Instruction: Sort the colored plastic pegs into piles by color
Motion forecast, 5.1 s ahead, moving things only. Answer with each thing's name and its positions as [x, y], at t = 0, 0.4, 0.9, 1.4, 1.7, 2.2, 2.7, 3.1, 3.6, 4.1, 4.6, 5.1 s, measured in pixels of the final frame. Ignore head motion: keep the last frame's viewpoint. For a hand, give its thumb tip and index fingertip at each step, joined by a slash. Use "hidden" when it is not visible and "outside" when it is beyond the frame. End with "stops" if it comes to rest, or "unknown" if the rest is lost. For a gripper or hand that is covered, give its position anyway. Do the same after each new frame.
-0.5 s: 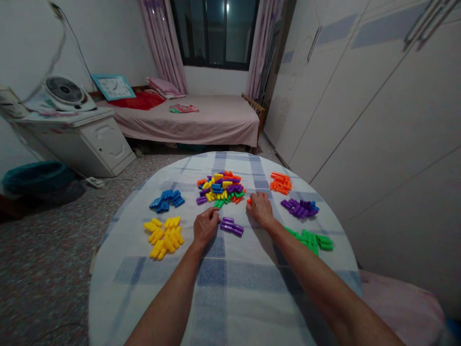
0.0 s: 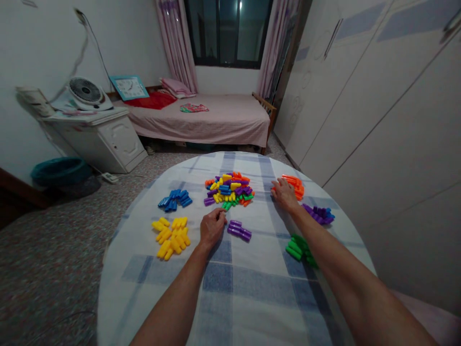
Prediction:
bunch of purple peg blocks: [239, 231] [234, 230] [264, 218] [292, 208] stops
bunch of green peg blocks: [228, 205] [228, 205] [228, 205] [228, 205] [228, 205] [228, 205] [230, 205] [232, 210] [236, 218] [226, 222] stops
green peg block: hidden hidden hidden hidden hidden hidden hidden [249, 198] [249, 198] [249, 198] [259, 200] [261, 220]
left hand: [223, 214]/[226, 212] [221, 212]/[224, 209] [220, 212]/[224, 210] [221, 213]/[224, 210] [221, 213]/[224, 210] [217, 212]/[220, 206] [228, 211]/[228, 203] [233, 210]/[234, 198] [234, 216]/[234, 206] [242, 210]/[243, 204] [252, 210]/[258, 199] [241, 216]/[250, 210]
right hand: [272, 190]/[271, 183] [232, 237]/[231, 223] [268, 211]/[266, 209] [268, 213]/[266, 204] [258, 226]/[252, 221] [259, 226]/[252, 223] [259, 226]/[252, 223] [259, 226]/[252, 223] [259, 226]/[251, 223] [258, 226]/[251, 223] [259, 225]/[251, 223] [267, 223]/[260, 218]

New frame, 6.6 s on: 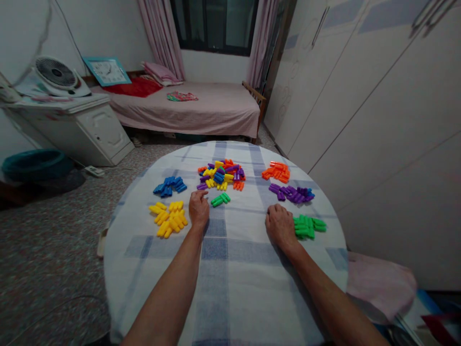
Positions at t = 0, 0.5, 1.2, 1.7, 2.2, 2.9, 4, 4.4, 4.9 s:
bunch of green peg blocks: [220, 199] [218, 201] [265, 216] [270, 216] stops
bunch of yellow peg blocks: hidden hidden hidden [215, 184] [215, 184] [211, 180] [214, 185] [219, 190] [230, 209]
yellow peg block: hidden hidden hidden hidden [222, 186] [222, 186] [226, 190] [234, 193] [234, 193]
left hand: [202, 200]/[208, 193] [202, 199]/[208, 192] [204, 199]/[209, 194] [205, 199]/[210, 194] [206, 199]/[211, 195] [223, 189]/[216, 183] [224, 195]/[218, 188] [228, 200]/[223, 199] [222, 215]/[227, 207]
right hand: [269, 215]/[269, 214] [221, 210]/[218, 197] [260, 217]/[261, 214] [239, 211]/[238, 206] [241, 209]/[238, 207] [242, 208]/[239, 207] [242, 208]/[239, 206] [242, 208]/[239, 206] [235, 214]/[229, 203]

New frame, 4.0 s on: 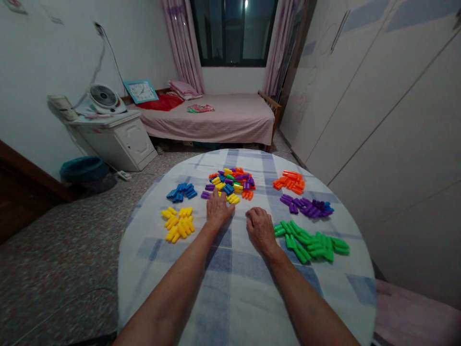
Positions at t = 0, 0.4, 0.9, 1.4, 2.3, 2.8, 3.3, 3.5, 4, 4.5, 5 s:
bunch of yellow peg blocks: [220, 194] [224, 199] [233, 220] [233, 226] [205, 231] [189, 234] stops
yellow peg block: [233, 199] [240, 203] [240, 203] [240, 203] [240, 203] [240, 203] [242, 204] [242, 204] [239, 206] [160, 215] [151, 221]
yellow peg block: [238, 186] [238, 186] [238, 186] [238, 186] [238, 186] [238, 186] [238, 186] [239, 189] [235, 195] [162, 212] [153, 218]
left hand: [232, 204]/[226, 196] [236, 209]/[231, 207] [229, 224]/[234, 216] [233, 231]/[237, 221] [215, 234]/[218, 234] [220, 223]/[225, 217] [242, 206]/[242, 198] [242, 199]/[237, 186] [239, 207]/[237, 198] [166, 217]/[158, 210] [155, 216]/[149, 213]
right hand: [250, 218]/[246, 216] [250, 218]/[247, 216] [242, 224]/[236, 212] [239, 227]/[235, 218] [250, 217]/[245, 215] stops

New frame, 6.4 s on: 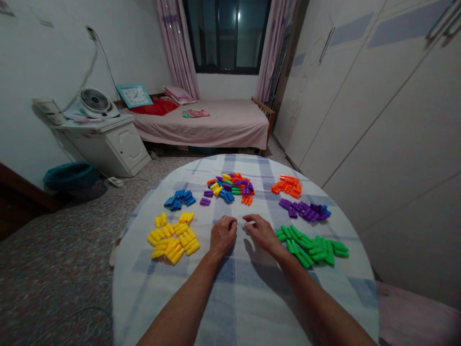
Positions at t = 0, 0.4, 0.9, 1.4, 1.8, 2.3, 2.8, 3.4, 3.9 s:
purple peg block: [246, 190] [246, 188] [249, 187] [296, 193] [296, 199] stops
bunch of purple peg blocks: hidden hidden [239, 183] [239, 183] [239, 183] [236, 183] [243, 184] [235, 217] [237, 212]
left hand: [234, 222]/[237, 222] [234, 222]/[237, 223] [233, 223]/[237, 223] [233, 222]/[237, 223] [233, 222]/[237, 223] [233, 222]/[237, 223] [233, 219]/[237, 218] [232, 213]/[232, 214] [230, 212]/[232, 209]
right hand: [247, 224]/[243, 218] [241, 196]/[249, 183] [250, 192]/[248, 184] [293, 197]/[295, 188] [289, 200]/[291, 195] [237, 189]/[234, 182] [243, 187]/[242, 186] [237, 219]/[235, 213] [246, 210]/[243, 206]

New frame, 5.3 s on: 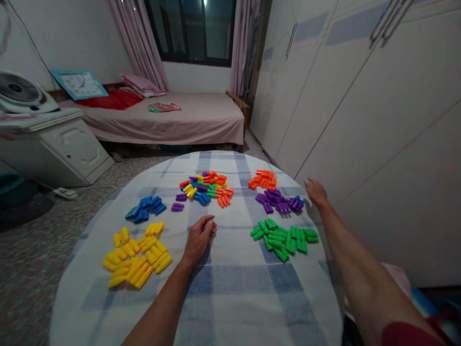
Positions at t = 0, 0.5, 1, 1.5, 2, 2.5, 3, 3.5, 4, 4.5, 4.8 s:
orange peg block: [224, 201] [224, 201] [224, 201] [224, 201] [224, 201] [224, 201] [223, 199] [229, 199] [241, 179] stops
right hand: [306, 181]/[303, 183] [291, 186]/[288, 182] [220, 231]/[215, 221] [222, 236]/[214, 226] [222, 232]/[215, 226] [222, 231]/[215, 226] [218, 205]/[226, 187] [227, 204]/[232, 195] [240, 180]/[244, 172] [230, 184]/[232, 177] [216, 198]/[219, 191]

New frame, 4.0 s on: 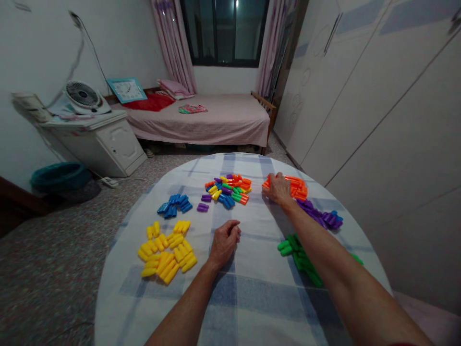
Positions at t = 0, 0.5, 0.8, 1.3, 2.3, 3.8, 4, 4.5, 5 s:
orange peg block: [244, 199] [244, 199] [243, 200] [244, 219] [251, 213] [268, 193] stops
green peg block: [237, 196] [237, 196] [237, 196] [234, 216] [230, 221] [231, 222] [231, 222] [239, 230] hidden
green peg block: hidden hidden hidden [236, 191] [236, 191] [239, 200] [242, 216] hidden hidden
left hand: [237, 227]/[241, 224] [237, 227]/[241, 224] [237, 227]/[242, 225] [233, 220]/[230, 211] [229, 225]/[232, 219] [228, 221]/[229, 217] [229, 222]/[229, 218] [232, 222]/[234, 221] [225, 221]/[223, 213]
right hand: [265, 187]/[270, 178] [254, 190]/[256, 182] [239, 202]/[242, 195] [241, 224]/[240, 210] [250, 217]/[253, 211] [238, 205]/[235, 200] [243, 219]/[239, 214] [253, 240]/[248, 234] [239, 236]/[237, 231]

